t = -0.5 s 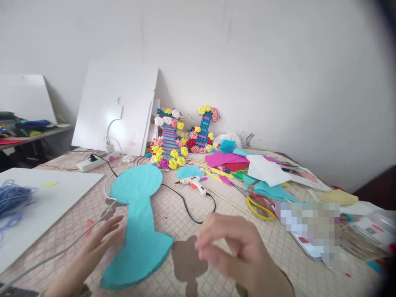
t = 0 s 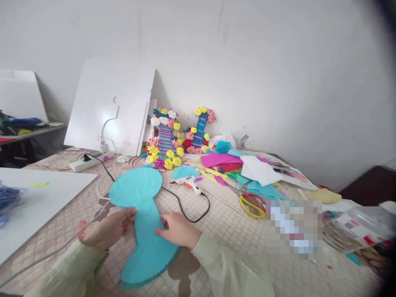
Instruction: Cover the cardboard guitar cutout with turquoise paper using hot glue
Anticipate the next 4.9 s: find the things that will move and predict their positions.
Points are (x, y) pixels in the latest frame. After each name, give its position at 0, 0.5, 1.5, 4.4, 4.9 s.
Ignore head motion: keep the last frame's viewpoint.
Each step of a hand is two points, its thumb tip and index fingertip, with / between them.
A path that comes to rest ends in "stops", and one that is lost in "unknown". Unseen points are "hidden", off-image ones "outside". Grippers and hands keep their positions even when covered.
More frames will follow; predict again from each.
turquoise paper-covered guitar cutout: (147, 223) (157, 218) (195, 185) hidden hidden
white hot glue gun: (191, 184) (191, 184) (234, 170) hidden hidden
left hand: (137, 207)/(135, 211) (158, 209)/(156, 208) (194, 178)/(192, 170) unknown
right hand: (155, 236)/(163, 233) (171, 242)/(170, 224) (224, 178)/(225, 180) unknown

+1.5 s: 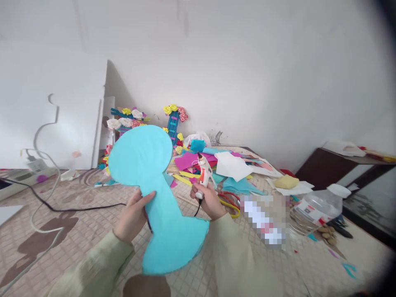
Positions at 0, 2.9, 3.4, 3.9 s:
turquoise paper-covered guitar cutout: (158, 200) hidden hidden (177, 207)

